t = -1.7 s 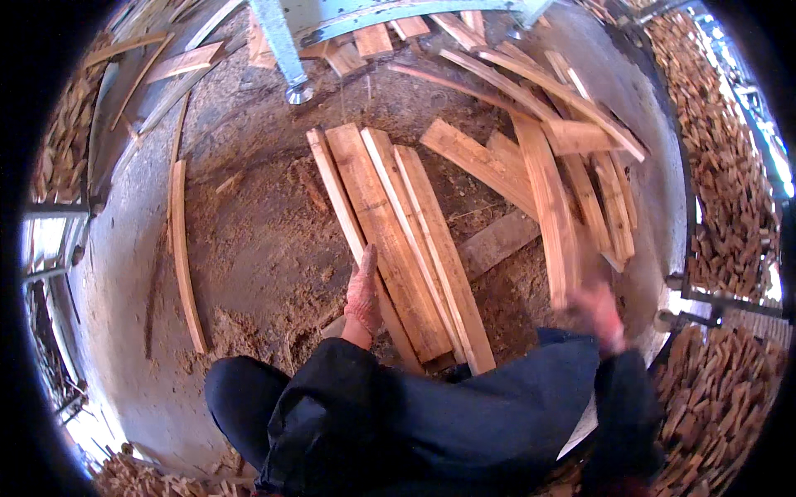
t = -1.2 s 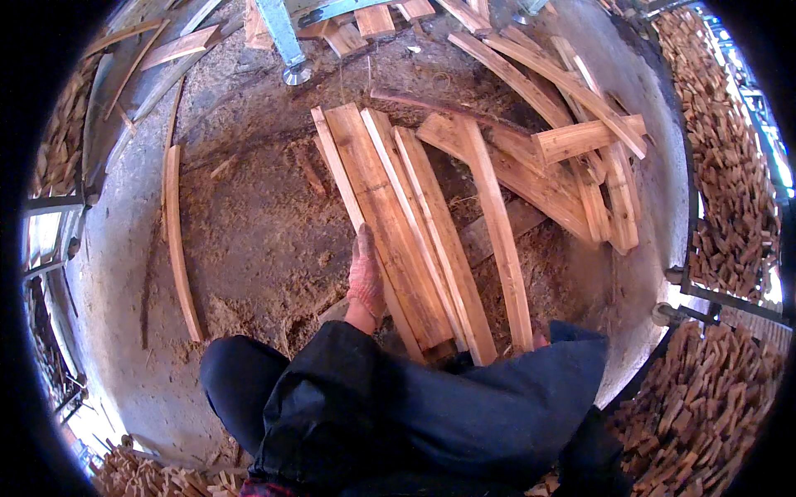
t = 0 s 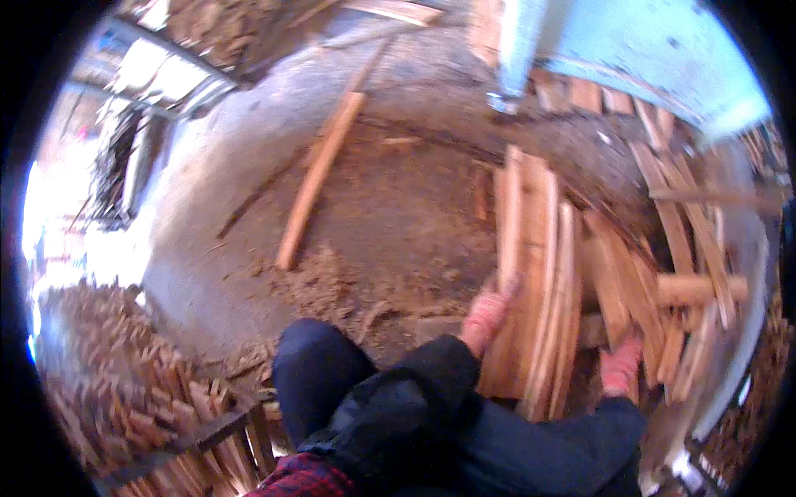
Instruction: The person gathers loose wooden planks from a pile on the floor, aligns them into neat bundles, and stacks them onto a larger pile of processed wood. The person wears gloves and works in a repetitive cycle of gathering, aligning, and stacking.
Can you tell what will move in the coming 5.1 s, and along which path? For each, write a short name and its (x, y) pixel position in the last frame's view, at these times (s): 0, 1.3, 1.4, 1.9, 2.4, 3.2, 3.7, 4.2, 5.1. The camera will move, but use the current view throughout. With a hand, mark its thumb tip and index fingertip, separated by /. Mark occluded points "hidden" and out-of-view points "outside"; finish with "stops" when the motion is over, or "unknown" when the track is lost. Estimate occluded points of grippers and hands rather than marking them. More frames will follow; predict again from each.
bundle of wooden planks: (535, 283) (533, 283) (526, 284) (533, 286) (535, 274) (519, 300) (531, 287) (534, 288) (523, 284)
thin dark wood strip: (597, 211) (597, 211) (597, 211) (597, 211) (631, 226) (391, 125) (342, 176) stops
flat light wooden plank: (609, 286) (632, 299) (620, 299) (578, 282) hidden hidden hidden hidden hidden
flat light wooden plank: hidden hidden hidden (644, 285) (644, 285) (644, 285) (611, 291) (591, 295) (581, 285)
wide brown wooden plank: (636, 276) (636, 276) (636, 276) (636, 276) (636, 276) (636, 276) (636, 276) (636, 276) (613, 309)
left hand: (502, 286)/(494, 277) (503, 274)/(489, 269) (499, 275)/(485, 269) (497, 271)/(492, 271) (511, 281)/(492, 273) (508, 270)/(497, 269) (509, 272)/(492, 268) (501, 268)/(511, 273) (487, 274)/(482, 272)
right hand: (592, 345)/(628, 319) (590, 311)/(612, 290) (607, 323)/(633, 312) (580, 340)/(590, 324) (608, 228)/(622, 226) (454, 152)/(492, 127) (608, 328)/(623, 335) (595, 317)/(601, 318) (607, 357)/(617, 350)

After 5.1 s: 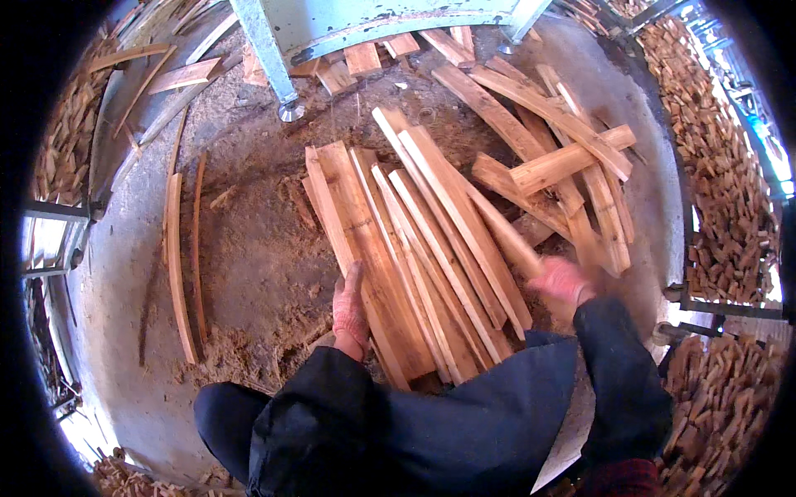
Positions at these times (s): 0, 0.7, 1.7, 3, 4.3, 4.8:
bundle of wooden planks: (404, 258) (415, 254) (418, 257) (416, 242) (426, 252) (425, 258)
wide knotted wooden plank: (572, 159) (603, 152) (623, 199) (385, 283) (388, 270) (386, 275)
long pale wooden plank: (556, 118) (556, 118) (556, 118) (516, 240) (505, 226) (506, 232)
left hand: (360, 266)/(363, 266) (363, 265)/(367, 264) (363, 259)/(375, 263) (370, 274)/(353, 253) (378, 239)/(358, 235) (364, 249)/(359, 242)
right hand: (533, 282)/(543, 270) (511, 178)/(530, 160) (570, 373)/(590, 322) (494, 273)/(535, 245) (471, 292)/(498, 242) (510, 249)/(525, 258)

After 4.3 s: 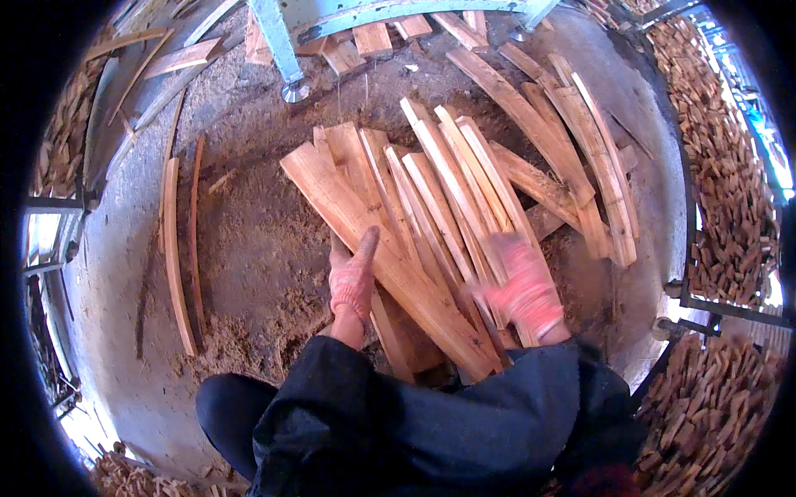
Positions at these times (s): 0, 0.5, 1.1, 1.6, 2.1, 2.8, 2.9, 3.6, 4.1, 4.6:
bundle of wooden planks: (423, 242) (421, 248) (403, 254) (405, 248) (417, 249) (411, 244) (410, 247) (409, 246) (405, 240) (400, 236)
wide knotted wooden plank: (388, 263) (382, 268) (362, 277) (374, 264) (374, 257) (373, 253) (370, 254) (387, 245) hidden hidden
long pale wooden plank: (507, 217) (504, 222) (455, 224) hidden hidden hidden hidden hidden hidden hidden
left hand: (373, 230)/(351, 226) (358, 241)/(352, 233) (333, 258)/(345, 249) (346, 251)/(356, 242) (381, 242)/(354, 225) (336, 237)/(353, 236) (340, 243)/(359, 244) (369, 243)/(360, 248) (340, 246)/(366, 245) (341, 249)/(375, 250)
right hand: (470, 284)/(497, 233) (508, 239)/(521, 248) (463, 237)/(465, 221) (472, 208)/(470, 207) (529, 243)/(566, 226) (479, 217)/(492, 207) (469, 209)/(491, 201) (494, 246)/(479, 238) (498, 238)/(487, 246) (462, 229)/(462, 221)

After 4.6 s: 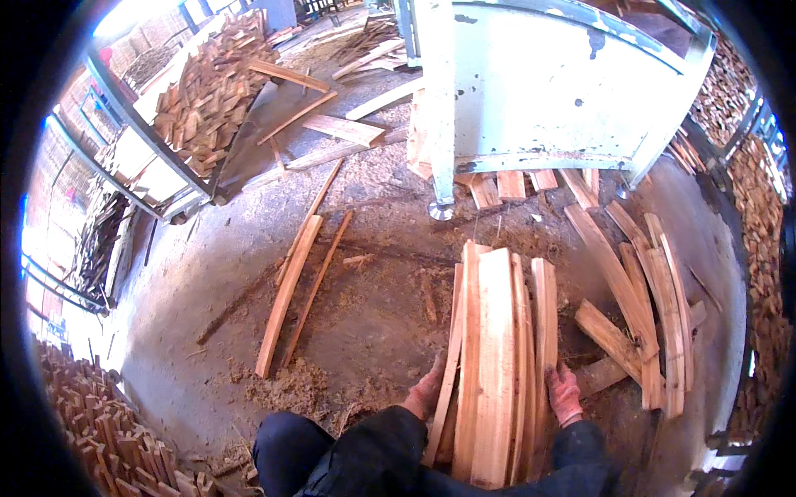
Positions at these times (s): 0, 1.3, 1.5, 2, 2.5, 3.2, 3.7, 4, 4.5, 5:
bundle of wooden planks: (495, 360) (467, 356) (479, 351) hidden hidden hidden hidden hidden hidden hidden
left hand: (444, 355)/(470, 365) (401, 384)/(434, 385) (388, 390)/(428, 390) unknown
right hand: (546, 367)/(547, 360) (545, 390)/(523, 366) (580, 392)/(547, 352) unknown

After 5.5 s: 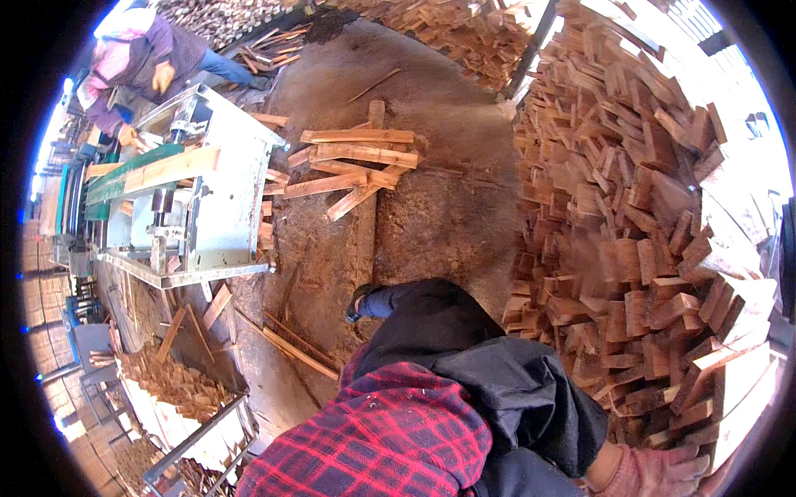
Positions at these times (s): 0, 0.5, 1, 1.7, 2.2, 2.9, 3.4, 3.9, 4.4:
smooth orange wooden plank: (172, 169) (172, 169) (172, 169) (172, 169) (172, 169) (172, 169) (172, 169) (342, 227) (345, 265)
reddish brown wooden plank: (323, 185) (323, 185) (323, 185) (323, 185) (323, 185) (323, 185) (323, 185) (324, 205) (313, 246)
rough grained wooden plank: hidden hidden (361, 155) (361, 155) (361, 155) (361, 155) (370, 161) (359, 205) (338, 235)
tan wooden plank: hidden hidden (353, 134) (353, 134) (353, 134) (347, 137) (358, 141) (362, 183) (333, 219)
pale-edged wooden plank: hidden hidden hidden hidden hidden (356, 175) (356, 175) (346, 212) (362, 254)
left hand: outside (595, 496)/(633, 478) (495, 321)/(495, 303) (382, 251)/(385, 250) (370, 249)/(378, 249) (391, 251)/(389, 252) (385, 233)/(387, 234) (374, 226)/(377, 224) (369, 264)/(376, 253)
right hand: (608, 367)/(619, 357) (642, 356)/(654, 343) unknown

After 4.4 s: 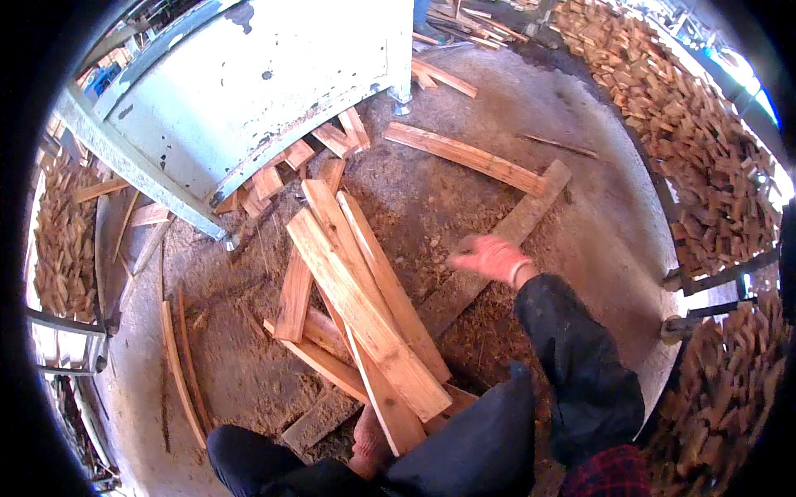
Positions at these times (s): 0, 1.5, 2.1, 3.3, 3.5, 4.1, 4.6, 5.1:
smooth orange wooden plank: (330, 364) (318, 371) (282, 387) (265, 361) (253, 348) (247, 345) hidden hidden
broad tan wooden plank: (342, 345) (342, 345) (344, 364) (300, 389) (297, 388) (294, 386) (297, 378) (301, 377)
reddish brown wooden plank: (302, 267) (302, 267) (302, 267) (312, 282) (316, 266) (318, 318) (313, 362) (330, 377)
rough grained wooden plank: (367, 313) (367, 313) (367, 313) (367, 313) (367, 313) (367, 313) (370, 293) (317, 368)
long knotted wooden plank: (468, 155) (441, 269) hidden (437, 264) (434, 305) stops
pale-edged wooden plank: (376, 379) (320, 383) (320, 383) (320, 383) (320, 383) (320, 383) (320, 383) (309, 346)
left hand: (372, 401)/(399, 389) (356, 400)/(375, 391) (303, 389)/(307, 388) (290, 388)/(283, 383) (291, 386)/(286, 381) (272, 382)/(283, 375) (296, 379)/(292, 370) (284, 374)/(296, 371)
right hand: (452, 265)/(467, 252) (487, 379)/(504, 341) (367, 405)/(359, 361) (299, 342)/(316, 296) (297, 328)/(319, 283) (356, 431)/(368, 385) (401, 336)/(423, 284) (357, 380)/(387, 332)

